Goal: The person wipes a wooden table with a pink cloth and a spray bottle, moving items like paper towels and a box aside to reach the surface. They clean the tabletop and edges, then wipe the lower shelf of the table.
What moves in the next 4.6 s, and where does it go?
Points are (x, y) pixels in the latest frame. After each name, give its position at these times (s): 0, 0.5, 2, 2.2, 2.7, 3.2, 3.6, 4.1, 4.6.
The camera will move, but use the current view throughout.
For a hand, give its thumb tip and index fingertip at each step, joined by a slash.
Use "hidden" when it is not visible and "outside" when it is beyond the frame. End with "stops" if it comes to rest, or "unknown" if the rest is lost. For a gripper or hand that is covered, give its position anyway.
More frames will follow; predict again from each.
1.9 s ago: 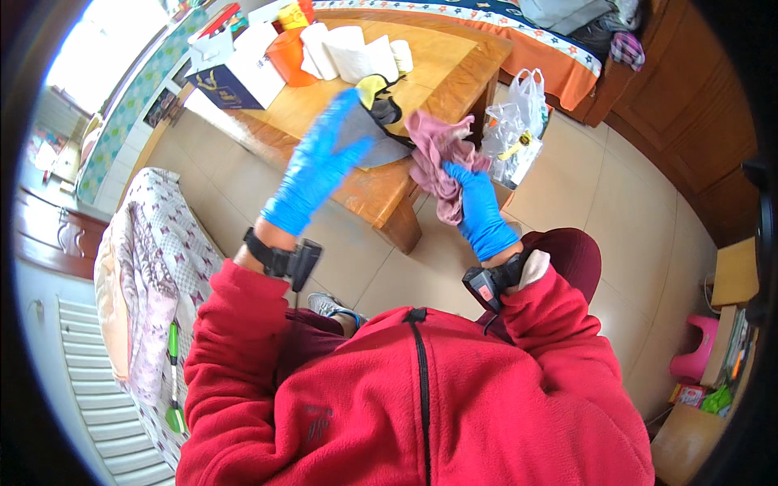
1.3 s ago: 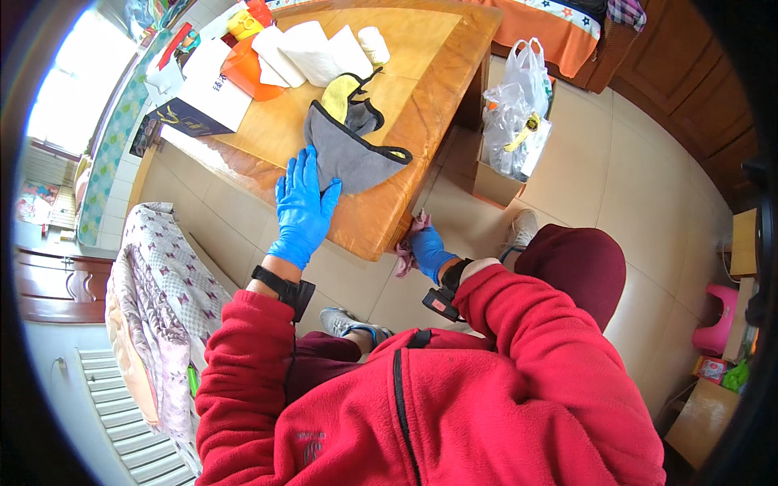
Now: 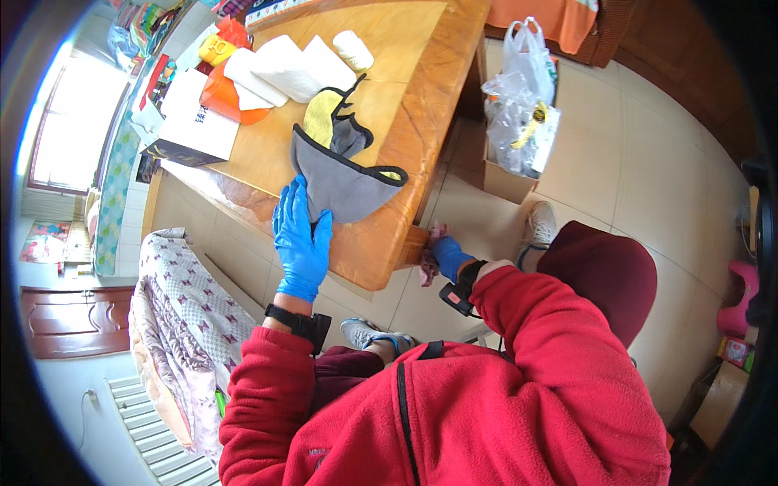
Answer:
pink cloth: (430, 253) (420, 219) (465, 83) (471, 73) (414, 238) (392, 299) (339, 266) (358, 241) (355, 248)
left hand: (326, 214)/(301, 182) (326, 209)/(298, 178) (319, 221)/(295, 188) (324, 219)/(298, 186) (322, 201)/(290, 175) (379, 286)/(379, 261) (331, 263)/(322, 246) (352, 240)/(327, 219) (366, 252)/(336, 244)
right hand: (433, 224)/(423, 238) (415, 203)/(414, 206) (468, 73)/(463, 75) (460, 69)/(455, 67) (408, 237)/(409, 219) (393, 293)/(385, 288) (395, 296)/(376, 274) (363, 269)/(321, 246) (363, 262)/(328, 229)

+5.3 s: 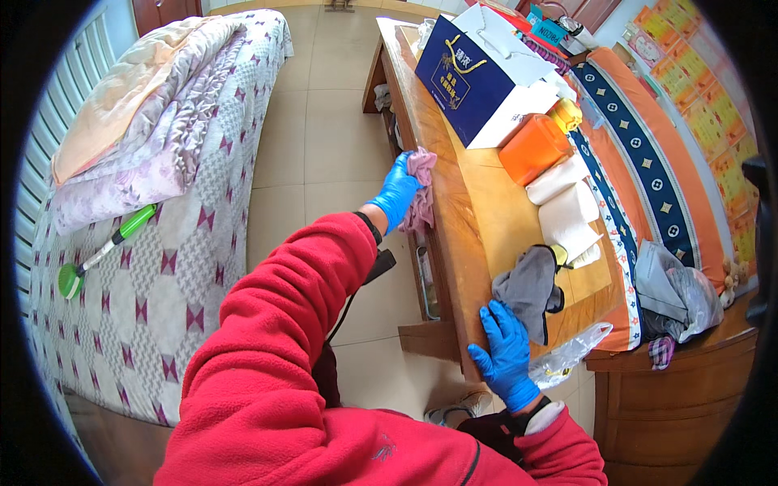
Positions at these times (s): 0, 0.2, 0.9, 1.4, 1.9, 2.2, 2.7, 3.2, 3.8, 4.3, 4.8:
pink cloth: (421, 185) (410, 150) (409, 148) (423, 143) (416, 144) (430, 193) (436, 238) (424, 177) (433, 277) (410, 333) (409, 330)
left hand: (426, 175)/(424, 155) (417, 148)/(416, 127) (407, 137)/(398, 117) (424, 155)/(410, 121) (416, 143)/(416, 129) (431, 196)/(428, 170) (432, 257)/(444, 238) (428, 194)/(426, 173) (429, 296)/(447, 286) (420, 344)/(431, 334) (429, 326)/(422, 340)
right hand: (469, 347)/(485, 309) (469, 353)/(485, 314) (480, 361)/(495, 321) (489, 365)/(500, 329) (494, 370)/(504, 336) (496, 376)/(508, 342) (510, 363)/(507, 338) (498, 378)/(513, 336) (492, 365)/(509, 323) stops

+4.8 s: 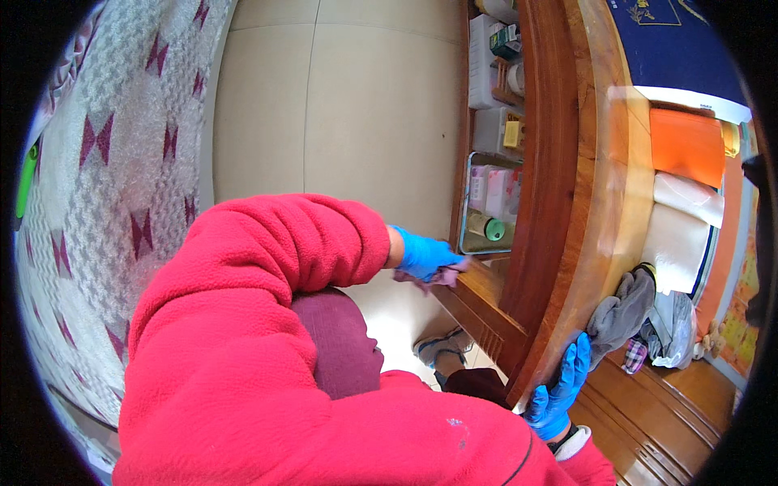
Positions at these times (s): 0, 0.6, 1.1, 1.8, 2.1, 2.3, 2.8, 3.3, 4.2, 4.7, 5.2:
pink cloth: (438, 275) (411, 154) (491, 91) (461, 187) (466, 215) (464, 211) (462, 189) (464, 169) (461, 216) (456, 231) (458, 230)
left hand: (465, 280)/(450, 293) (428, 164)/(409, 170) (494, 97)/(496, 88) (460, 185)/(462, 168) (458, 216)/(466, 199) (463, 211)/(469, 198) (463, 197)/(462, 198) (464, 174)/(463, 165) (462, 209)/(468, 208) (465, 213)/(462, 229) (466, 220)/(459, 235)
right hand: (536, 390)/(570, 347) (534, 387)/(565, 344) (534, 370)/(567, 333) (542, 390)/(578, 351) (547, 390)/(579, 352) stops

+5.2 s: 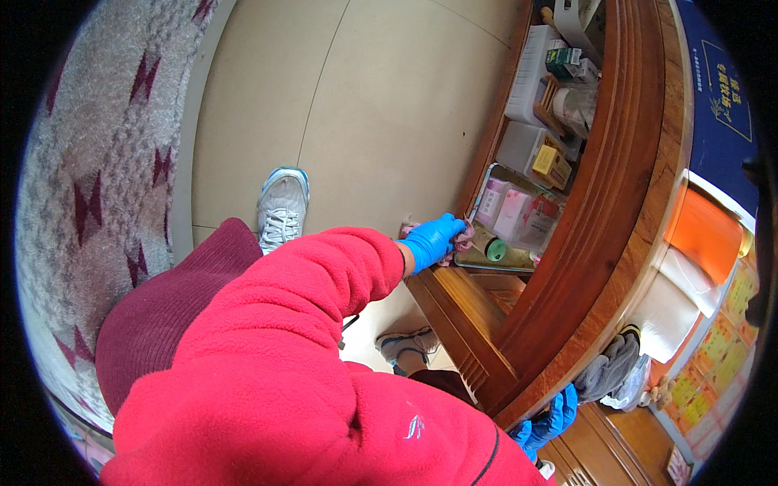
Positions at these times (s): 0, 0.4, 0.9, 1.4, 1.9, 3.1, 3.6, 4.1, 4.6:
pink cloth: (457, 238) (460, 212) (469, 205) (473, 199) (487, 158) (423, 221) (449, 188) (493, 134) (477, 157)
left hand: (468, 230)/(456, 243) (464, 213)/(463, 210) (469, 213)/(464, 213) (473, 204)/(468, 207) (483, 170)/(488, 158) (438, 240)/(452, 225) (457, 217)/(481, 183) (485, 153)/(501, 130) (462, 187)/(483, 159)

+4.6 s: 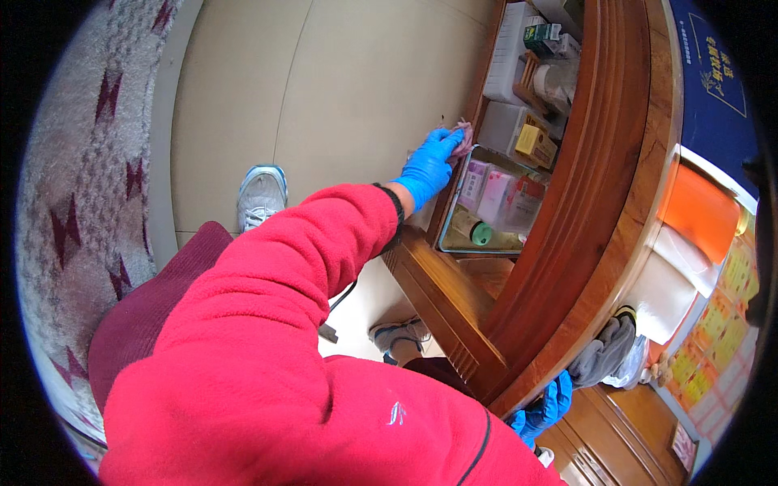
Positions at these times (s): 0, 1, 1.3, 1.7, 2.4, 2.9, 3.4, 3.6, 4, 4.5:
pink cloth: (457, 140) (446, 273) (462, 282) (458, 267) (449, 278) (551, 246) (539, 221) (526, 252) (484, 235) (445, 271)
left hand: (444, 171)/(464, 141) (467, 275)/(468, 283) (488, 276)/(484, 282) (477, 263)/(466, 271) (472, 269)/(462, 277) (555, 252)/(576, 210) (529, 236)/(548, 199) (513, 261)/(531, 228) (481, 248)/(490, 234) (461, 269)/(454, 272)
right hand: (514, 418)/(551, 386) (514, 416)/(551, 384) (513, 409)/(551, 379) (514, 383)/(551, 363) (519, 375)/(553, 357) stops

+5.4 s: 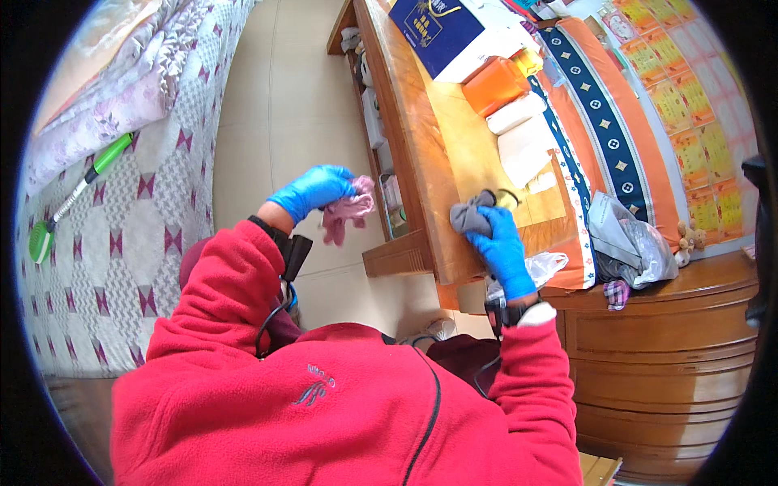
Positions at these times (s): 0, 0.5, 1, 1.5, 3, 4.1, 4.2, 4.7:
pink cloth: (348, 207) (372, 151) (358, 116) (362, 118) (366, 119) (420, 174) (427, 188) (441, 146)
grey and yellow cloth: (475, 214) (466, 224) (468, 241) (446, 186) (426, 256) (472, 191) stops
left hand: (359, 194)/(356, 187) (366, 131)/(373, 126) (344, 95)/(351, 91) (349, 98)/(355, 94) (351, 100)/(354, 95) (399, 186)/(426, 165) (401, 178)/(421, 172) (367, 137)/(375, 137)
right hand: (469, 235)/(480, 212) (460, 247)/(457, 209) (462, 266)/(470, 214) (452, 197)/(442, 167) (420, 281)/(419, 262) (400, 212)/(429, 161) (423, 188)/(443, 158) (438, 185)/(435, 146)

